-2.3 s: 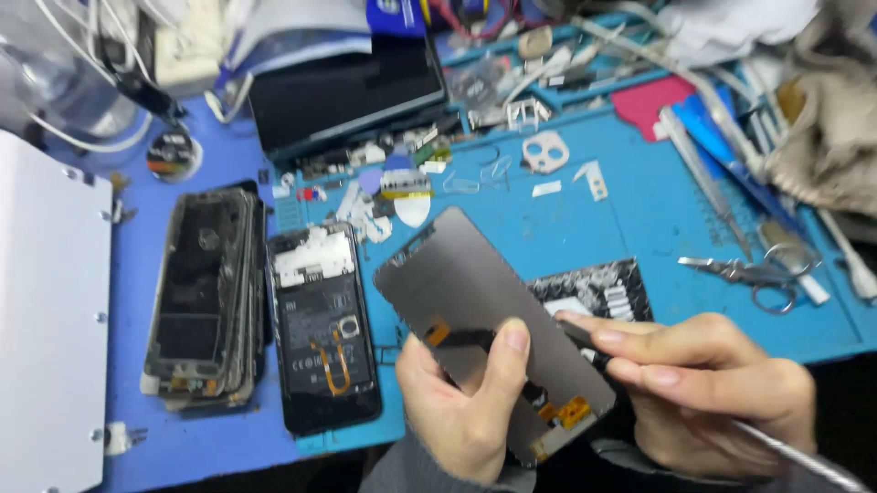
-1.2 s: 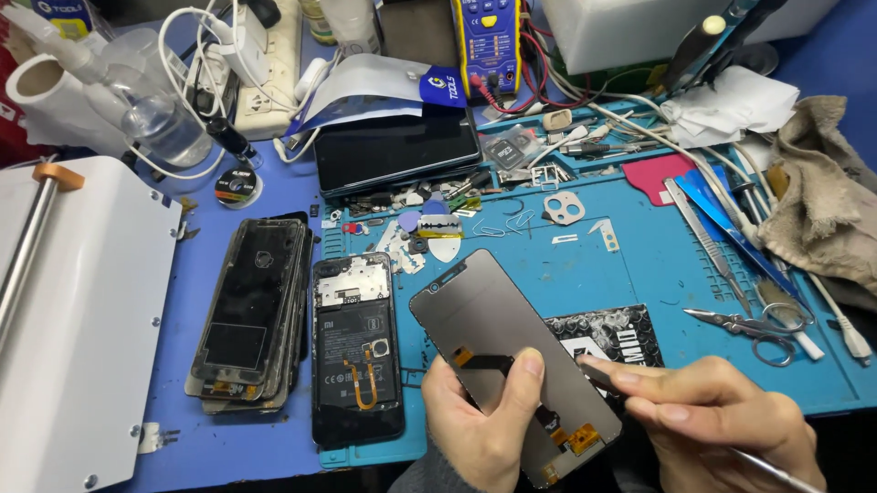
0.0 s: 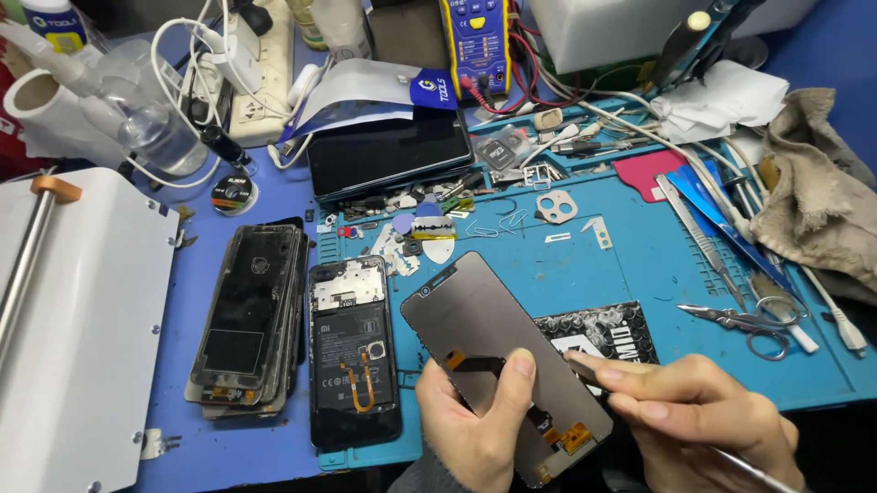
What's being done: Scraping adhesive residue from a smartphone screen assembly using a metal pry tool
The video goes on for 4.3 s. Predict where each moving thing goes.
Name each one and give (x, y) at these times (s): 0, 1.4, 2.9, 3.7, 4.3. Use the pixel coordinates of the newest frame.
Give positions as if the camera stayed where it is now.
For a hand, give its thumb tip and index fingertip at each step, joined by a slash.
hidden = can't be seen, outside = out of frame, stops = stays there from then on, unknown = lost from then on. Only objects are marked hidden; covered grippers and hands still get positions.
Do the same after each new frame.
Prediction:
smartphone screen assembly: (504, 360) (505, 344) (503, 340) stops
metal pry tool: (685, 429) (694, 427) (710, 439) (711, 437) (718, 429)
left hand: (521, 357)/(500, 334) (527, 346)/(518, 331) (525, 350)/(512, 333) stops
right hand: (626, 432)/(636, 409) (652, 422)/(625, 386) (675, 433)/(615, 394) (669, 430)/(612, 398) (701, 441)/(639, 396)

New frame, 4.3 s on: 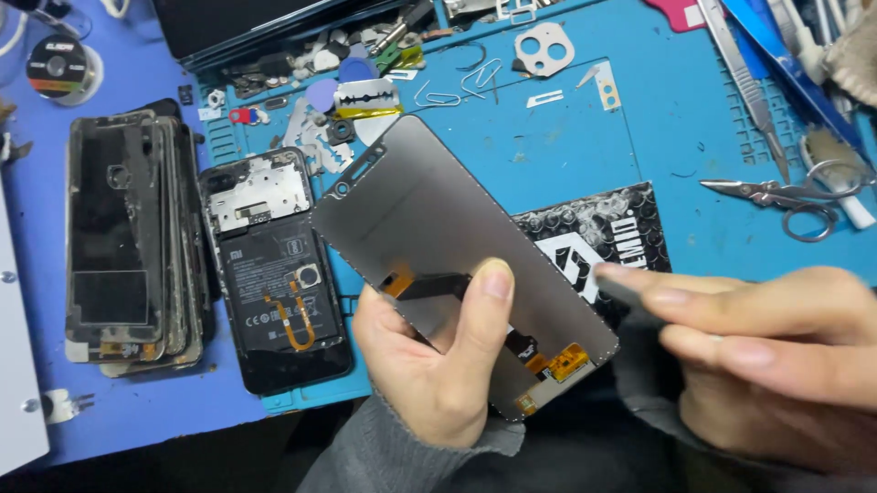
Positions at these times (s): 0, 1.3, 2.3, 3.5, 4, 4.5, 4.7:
metal pry tool: (754, 348) (741, 359) (740, 358) (745, 364) (744, 358) (741, 356) (732, 347)
left hand: (499, 273)/(482, 247) (508, 282)/(489, 262) (508, 282)/(488, 256) (508, 276)/(486, 249) (507, 279)/(489, 257) (511, 280)/(493, 260) (511, 279)/(496, 266)
right hand: (728, 362)/(651, 308) (694, 351)/(619, 308) (706, 362)/(632, 310) (721, 375)/(652, 313) (708, 367)/(636, 317) (702, 357)/(628, 311) (690, 343)/(615, 302)

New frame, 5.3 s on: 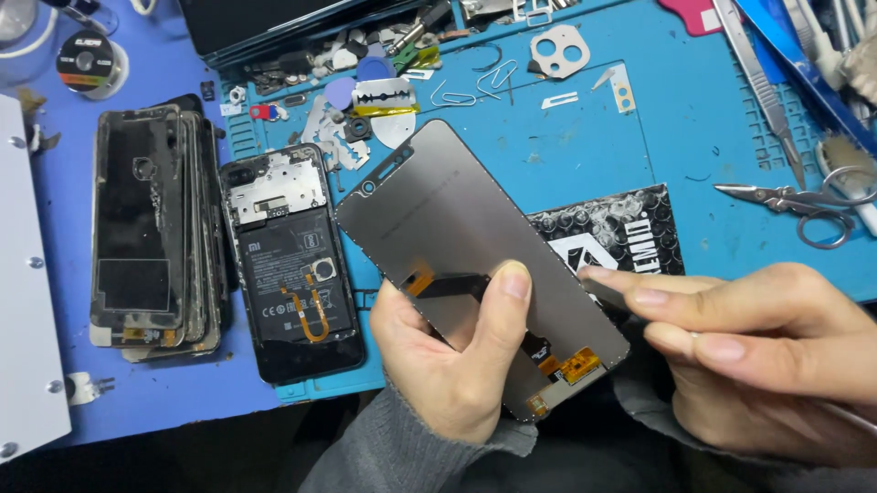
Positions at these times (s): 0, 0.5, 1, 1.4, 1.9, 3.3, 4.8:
smartphone screen assembly: (481, 262) (477, 261) (484, 265) (485, 268) (490, 267) (499, 278) (495, 257)
metal pry tool: (740, 359) (740, 359) (746, 360) (755, 360) (779, 349) (828, 306) (767, 318)
left hand: (515, 276)/(496, 254) (512, 274)/(495, 251) (513, 274)/(496, 253) (512, 271)/(489, 242) (509, 265)/(476, 233) (513, 273)/(488, 234) (525, 266)/(507, 243)
right hand: (690, 347)/(610, 309) (683, 347)/(606, 309) (696, 349)/(616, 304) (696, 365)/(630, 315) (664, 321)/(695, 319) (729, 273)/(736, 295) (674, 278)/(672, 294)

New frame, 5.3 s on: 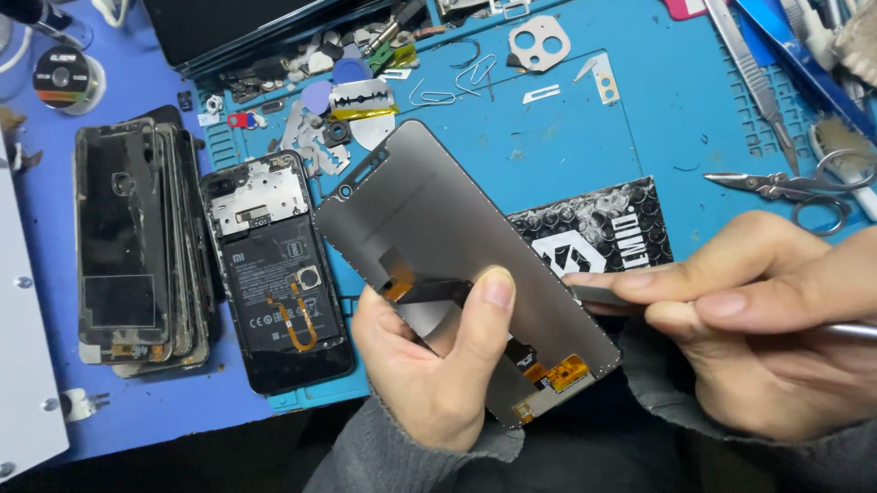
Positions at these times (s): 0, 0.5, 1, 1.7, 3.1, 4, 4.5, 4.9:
metal pry tool: (751, 318) (754, 320) (740, 317) (755, 323) (745, 319) (733, 321) (736, 314) (741, 337)
right hand: (643, 289)/(601, 289) (654, 282)/(618, 285) (636, 278)/(597, 277) (641, 289)/(595, 276) (664, 283)/(644, 327) (629, 281)/(596, 292) (661, 279)/(651, 320) (637, 296)/(597, 307)

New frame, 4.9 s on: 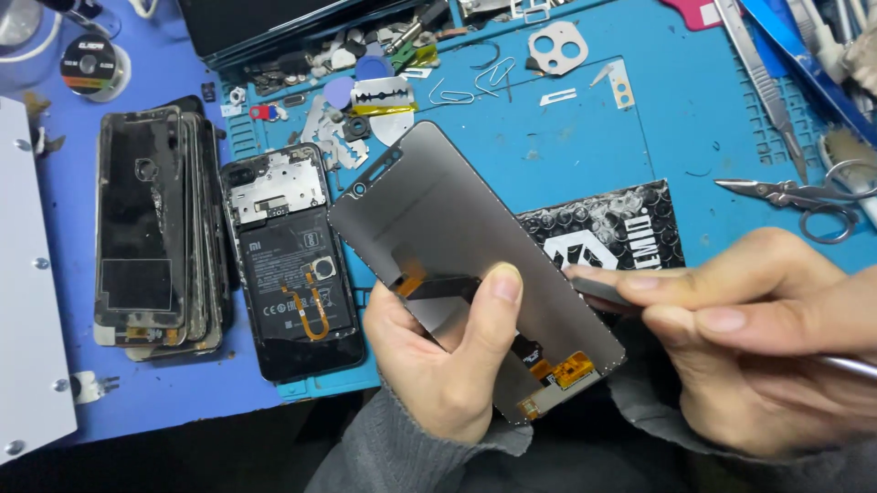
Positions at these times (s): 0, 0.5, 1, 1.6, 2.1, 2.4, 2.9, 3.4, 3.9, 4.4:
smartphone screen assembly: (476, 266) (492, 264) (504, 271) (519, 281) (514, 283) (504, 275) (507, 264) (518, 302) (494, 318) (500, 317)
metal pry tool: (747, 340) (776, 288) (677, 244) (648, 271) (641, 258) (698, 254) (672, 278) (688, 315) (741, 298) (783, 285)
left hand: (505, 275)/(494, 258) (524, 284)/(502, 258) (543, 289)/(531, 276) (546, 280)/(533, 247) (544, 280)/(532, 255) (527, 275)/(501, 237) (538, 291)/(508, 241) (590, 402)/(605, 393) (568, 362)/(576, 354) (584, 367)/(585, 350)
right hand: (644, 297)/(604, 309) (798, 198)/(731, 258) (599, 273)/(598, 274) (610, 282)/(616, 278) (630, 271)/(622, 267) (666, 256)/(678, 289) (621, 287)/(640, 319) (637, 323)/(618, 354) (765, 300)/(715, 279) (785, 264)/(730, 229)

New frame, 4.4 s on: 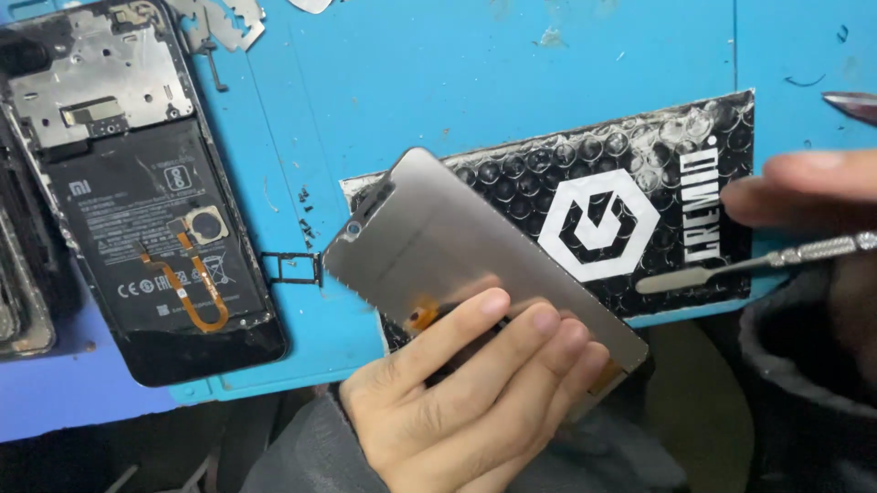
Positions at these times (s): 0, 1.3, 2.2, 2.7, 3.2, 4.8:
smartphone screen assembly: (480, 290) (467, 276) (484, 400) (495, 294) (512, 294) (559, 380)
metal pry tool: (839, 246) hidden hidden outside outside outside
black bubble pouch with white logo: (554, 227) (554, 227) (778, 110) outside outside outside
left hand: (588, 357)/(596, 346) (535, 332)/(537, 363) (542, 462)/outside (585, 381)/(569, 326) (547, 339)/(564, 325) (617, 409)/(627, 386)
right hand: (861, 223)/(775, 167) outside/(779, 292) outside outside outside (744, 355)/(773, 313)

